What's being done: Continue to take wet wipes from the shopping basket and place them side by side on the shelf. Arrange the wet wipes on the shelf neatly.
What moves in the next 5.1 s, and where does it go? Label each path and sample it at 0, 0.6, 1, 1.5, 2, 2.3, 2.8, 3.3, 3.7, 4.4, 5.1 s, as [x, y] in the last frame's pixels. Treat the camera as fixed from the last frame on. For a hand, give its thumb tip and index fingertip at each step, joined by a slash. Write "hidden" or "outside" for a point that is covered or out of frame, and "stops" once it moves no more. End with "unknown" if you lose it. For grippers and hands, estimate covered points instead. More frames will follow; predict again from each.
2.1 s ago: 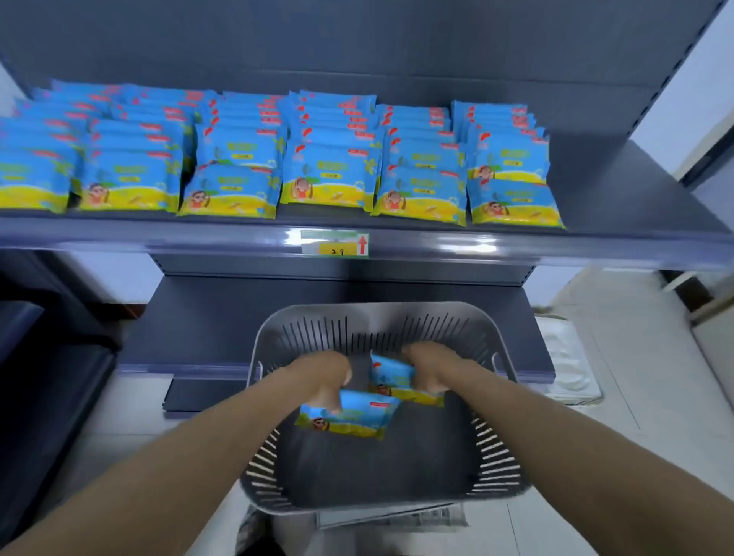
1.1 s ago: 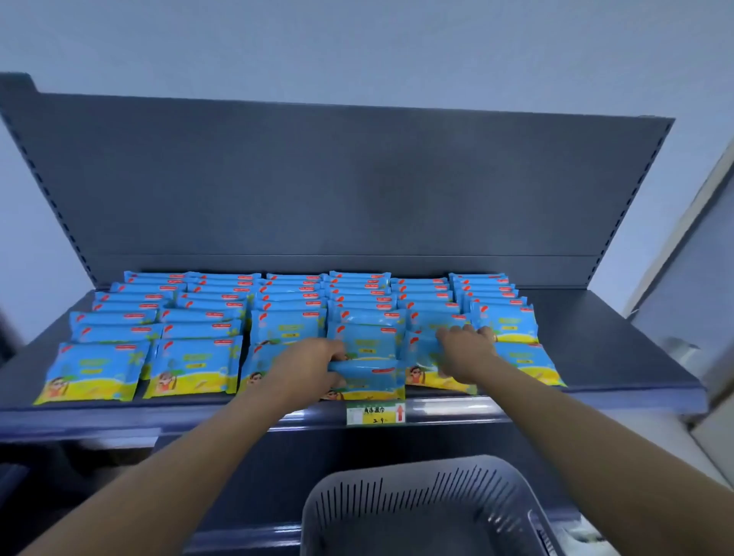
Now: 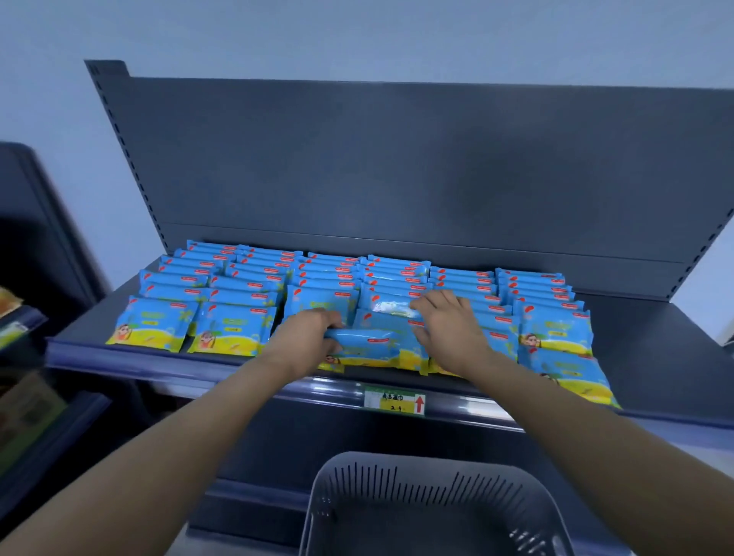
blue and yellow wet wipes pack: [360, 347] [317, 346] [320, 316] [296, 343] stops
stack of blue wet wipes packs: [172, 295] [172, 295] [172, 295] [172, 295] [172, 295] [174, 295] [189, 289] [191, 289] stops
left hand: [339, 342]/[336, 335] [303, 341]/[315, 307] [304, 316]/[309, 284] [264, 304]/[268, 263] [154, 322]/[156, 269] [136, 326]/[153, 262] [146, 306]/[158, 264] [146, 303]/[171, 247] [153, 297]/[168, 243] [161, 299]/[187, 239] [157, 299]/[180, 246]
right hand: [414, 322]/[409, 298] [355, 304]/[354, 288] [353, 307]/[355, 291] [310, 285]/[314, 268] [213, 277]/[222, 255] [178, 273]/[202, 246] [183, 259]/[214, 234] [178, 260]/[213, 259] [193, 256]/[204, 251] [209, 234]/[217, 239] [205, 255]/[214, 265]

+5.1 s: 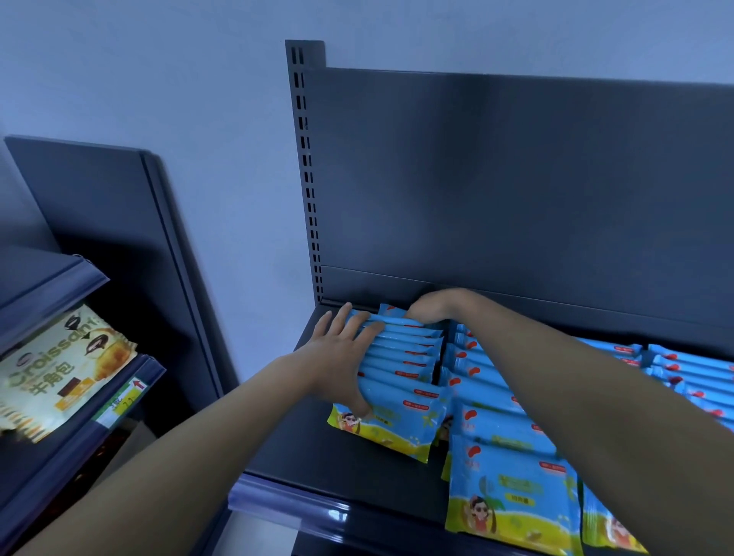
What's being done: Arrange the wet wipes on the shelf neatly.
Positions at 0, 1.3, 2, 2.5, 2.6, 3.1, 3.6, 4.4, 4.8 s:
stack of blue wet wipes packs: [393, 376] [386, 328] [393, 331] [391, 333] [391, 331] stops
left hand: [373, 410]/[384, 319] [373, 360]/[352, 272] [378, 365]/[360, 277] [378, 359]/[367, 284] [376, 357]/[366, 285] [374, 361]/[357, 289] [386, 362]/[351, 284] [387, 291]/[361, 268] [389, 358]/[385, 289]
right hand: [407, 328]/[414, 340] [408, 295]/[408, 295] [419, 284]/[413, 289] [426, 293]/[416, 297] [428, 296]/[417, 301] [420, 290]/[409, 298] [423, 288]/[413, 292] [426, 272]/[417, 283] [415, 298]/[427, 276]

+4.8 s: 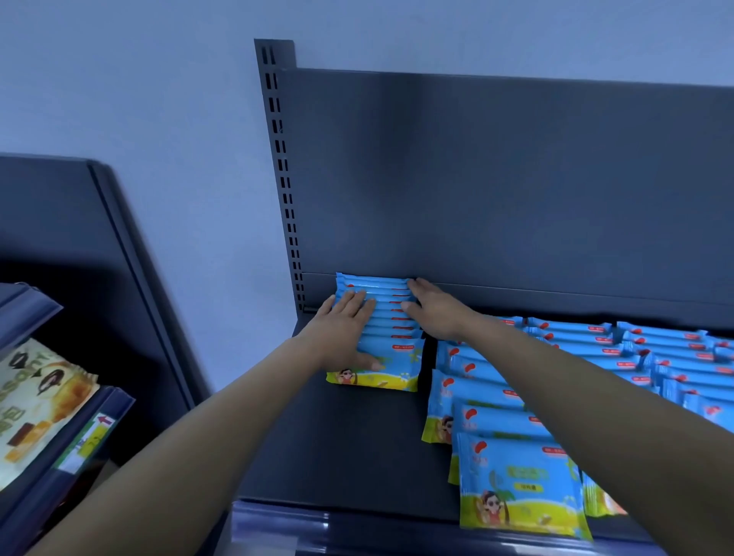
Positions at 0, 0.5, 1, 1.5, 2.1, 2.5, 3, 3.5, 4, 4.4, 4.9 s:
stack of blue wet wipes packs: [499, 422] [499, 422] [503, 420] [501, 398] [500, 396] [494, 365] [487, 344] [489, 346] [489, 344] stops
left hand: [384, 362]/[372, 292] [390, 357]/[383, 284] [514, 478]/[496, 367] [502, 442]/[485, 362] [495, 438]/[479, 367] [491, 394]/[478, 340] [479, 385]/[488, 311] [474, 381]/[458, 307] [471, 364]/[461, 318] [467, 363]/[471, 318] [478, 378]/[466, 315]
right hand: [403, 298]/[411, 276] [436, 299]/[436, 275] [518, 345]/[498, 316] [463, 331]/[479, 315] [454, 330]/[480, 333] [478, 309]/[482, 308] [511, 296]/[492, 286] [507, 314]/[533, 314] [523, 322]/[520, 323] [522, 362]/[520, 317] [526, 353]/[519, 322]

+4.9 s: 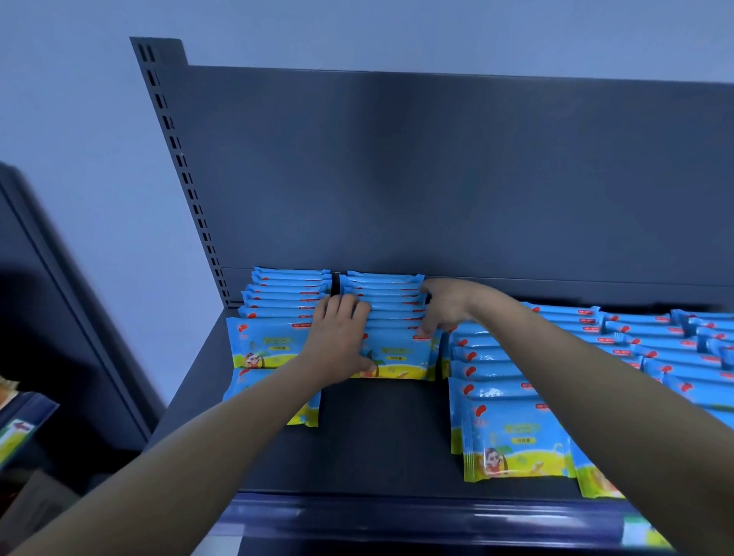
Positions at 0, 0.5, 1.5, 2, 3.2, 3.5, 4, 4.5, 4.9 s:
left hand: [379, 360]/[369, 300] [392, 355]/[380, 283] [386, 360]/[376, 285] [390, 357]/[390, 293] [331, 317]/[322, 280] [272, 388]/[272, 357] [253, 358]/[245, 334] [278, 350]/[251, 299] [284, 349]/[250, 286]
right hand: [422, 333]/[423, 306] [420, 277]/[420, 282] [429, 285]/[427, 281] [415, 301]/[408, 294] [366, 284]/[360, 284] [307, 310]/[303, 299] [316, 314]/[304, 301] [312, 324]/[317, 316] [369, 280]/[360, 267]

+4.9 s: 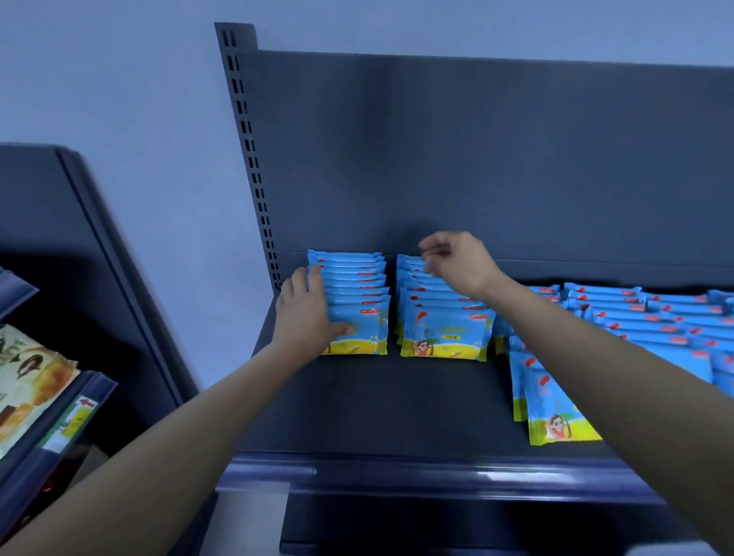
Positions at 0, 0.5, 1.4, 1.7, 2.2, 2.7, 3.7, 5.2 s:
blue and yellow wet wipes pack: [564, 410] [564, 410] [544, 403] [546, 402] [539, 350] [534, 340] [535, 347] [545, 336]
stack of blue wet wipes packs: [539, 350] [539, 350] [580, 337] [582, 336] [562, 304] [553, 299] stops
left hand: [352, 326]/[316, 266] [562, 399]/[544, 329] [570, 394]/[547, 312] [570, 391]/[549, 311] [548, 341]/[530, 294] [543, 343]/[524, 282] [550, 344]/[530, 278] [538, 351]/[517, 274]
right hand: [434, 259]/[422, 247] [540, 301]/[539, 281] [498, 293]/[519, 311] [499, 293]/[525, 309] [542, 264]/[529, 263] [567, 261]/[549, 255] [578, 265]/[568, 271] [587, 288]/[581, 284]

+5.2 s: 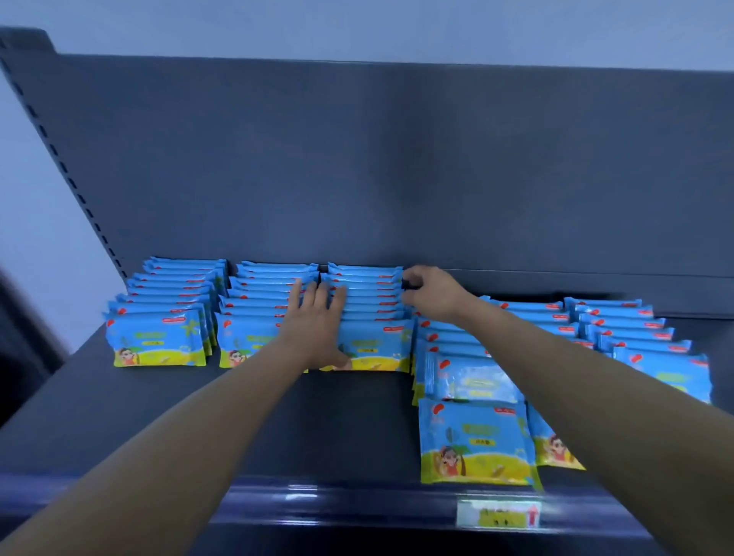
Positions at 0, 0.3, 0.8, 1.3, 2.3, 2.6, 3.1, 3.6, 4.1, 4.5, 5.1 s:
stack of blue wet wipes packs: [468, 378] [468, 378] [468, 378] [468, 378] [461, 367] [464, 362] [456, 328] [448, 325] [446, 318] [449, 319] [452, 319]
left hand: [354, 361]/[342, 280] [366, 353]/[352, 282] [363, 353]/[350, 279] [370, 354]/[352, 273] [464, 407]/[460, 334] [459, 416]/[448, 350] [468, 355]/[444, 294] [463, 351]/[445, 294] [448, 347]/[431, 281] [462, 347]/[436, 281] [467, 341]/[448, 283]
right hand: [406, 295]/[401, 290] [391, 282]/[387, 283] [401, 279]/[393, 282] [424, 270]/[413, 269] [423, 304]/[453, 324] [432, 305]/[456, 314] [470, 277]/[465, 265] [462, 281]/[467, 264] [462, 284]/[472, 279] [477, 286]/[470, 288] [484, 282]/[481, 284]

